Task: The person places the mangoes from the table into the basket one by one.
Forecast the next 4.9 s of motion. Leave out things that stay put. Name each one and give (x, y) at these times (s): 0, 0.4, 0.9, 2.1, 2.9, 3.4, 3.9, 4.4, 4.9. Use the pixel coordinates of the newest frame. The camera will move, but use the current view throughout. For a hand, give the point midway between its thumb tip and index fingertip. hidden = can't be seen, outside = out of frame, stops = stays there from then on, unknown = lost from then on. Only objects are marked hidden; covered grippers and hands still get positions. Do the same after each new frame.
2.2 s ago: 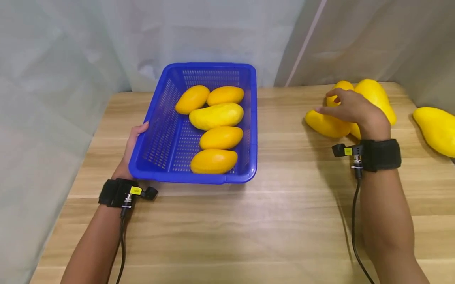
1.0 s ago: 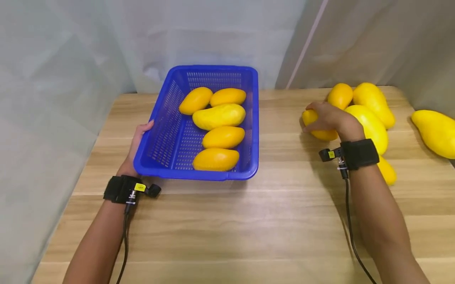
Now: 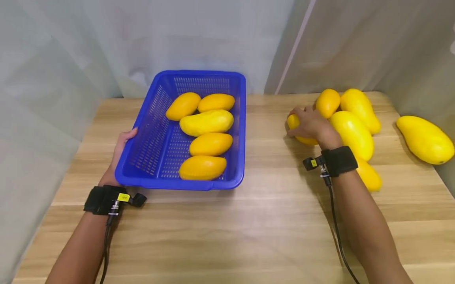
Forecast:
small orange-yellow mango: (304, 129) (300, 128) (299, 128) (298, 125) (283, 107) (265, 110) (247, 118) (218, 132) (196, 142)
right hand: (282, 124) (280, 123) (280, 122) (286, 119) (272, 108) (254, 106) (236, 117) (207, 132) (187, 144)

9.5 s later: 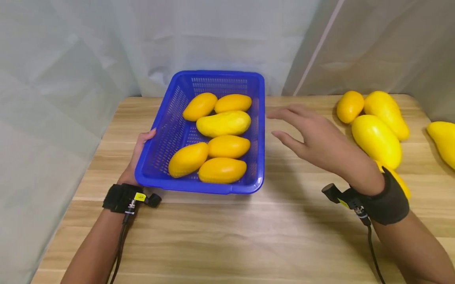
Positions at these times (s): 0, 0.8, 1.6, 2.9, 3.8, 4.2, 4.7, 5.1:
large bright yellow mango: (377, 141) (377, 141) (376, 136) (381, 140) (383, 133) (382, 115) (374, 107) (352, 103)
right hand: (263, 126) (341, 118) (363, 124) (375, 128) (381, 124) (372, 114) (373, 105) (354, 98)

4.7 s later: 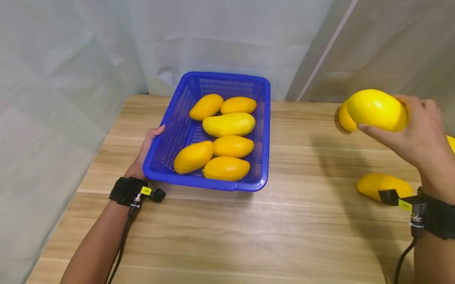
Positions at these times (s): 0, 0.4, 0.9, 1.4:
large bright yellow mango: (378, 111) (361, 104) (332, 97) (287, 97)
right hand: (375, 112) (357, 105) (323, 98) (283, 98)

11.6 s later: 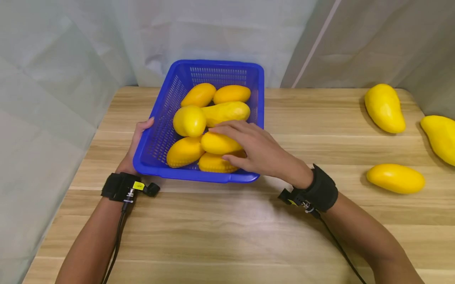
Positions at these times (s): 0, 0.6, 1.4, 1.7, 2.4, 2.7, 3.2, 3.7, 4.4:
elongated golden mango: (395, 178) (395, 178) (395, 178) (395, 178) (397, 176) (395, 175) (394, 174) (391, 167) (383, 147)
right hand: (209, 145) (225, 135) (296, 141) (335, 148) (367, 167) (372, 166) (377, 166) (375, 159) (369, 142)

